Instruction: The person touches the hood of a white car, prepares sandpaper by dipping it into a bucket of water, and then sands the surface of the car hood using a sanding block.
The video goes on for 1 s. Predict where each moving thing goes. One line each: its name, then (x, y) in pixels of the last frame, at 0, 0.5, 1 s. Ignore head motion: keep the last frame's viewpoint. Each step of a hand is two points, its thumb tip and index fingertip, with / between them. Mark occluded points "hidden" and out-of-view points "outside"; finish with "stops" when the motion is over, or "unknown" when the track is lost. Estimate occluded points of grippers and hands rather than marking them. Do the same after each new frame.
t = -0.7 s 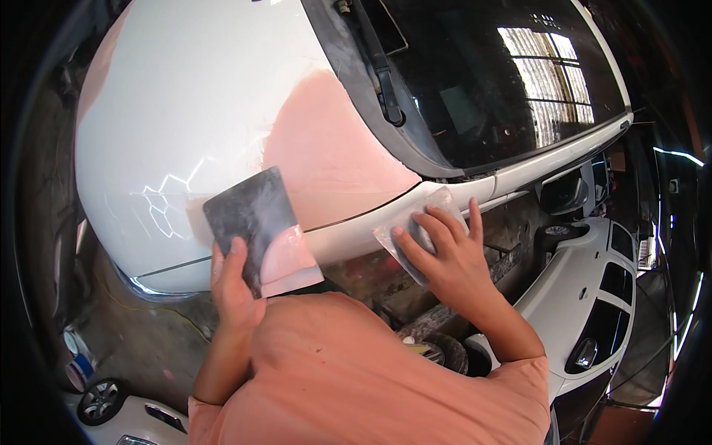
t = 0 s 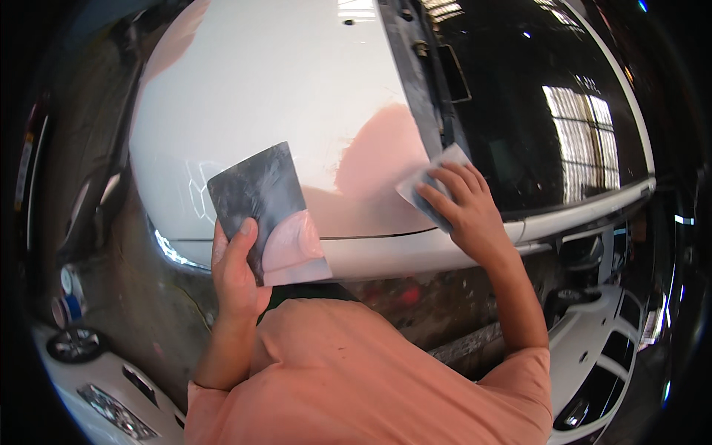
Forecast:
dark mixing plate with pink filler: (266, 214) (280, 189) (256, 205)
blue-grey putty spreader: (437, 187) (373, 183) (390, 167)
left hand: (247, 225)/(247, 193) (266, 200)/(261, 177) (243, 222)/(224, 198)
right hand: (447, 208)/(422, 189) (391, 215)/(358, 214) (414, 177)/(382, 184)

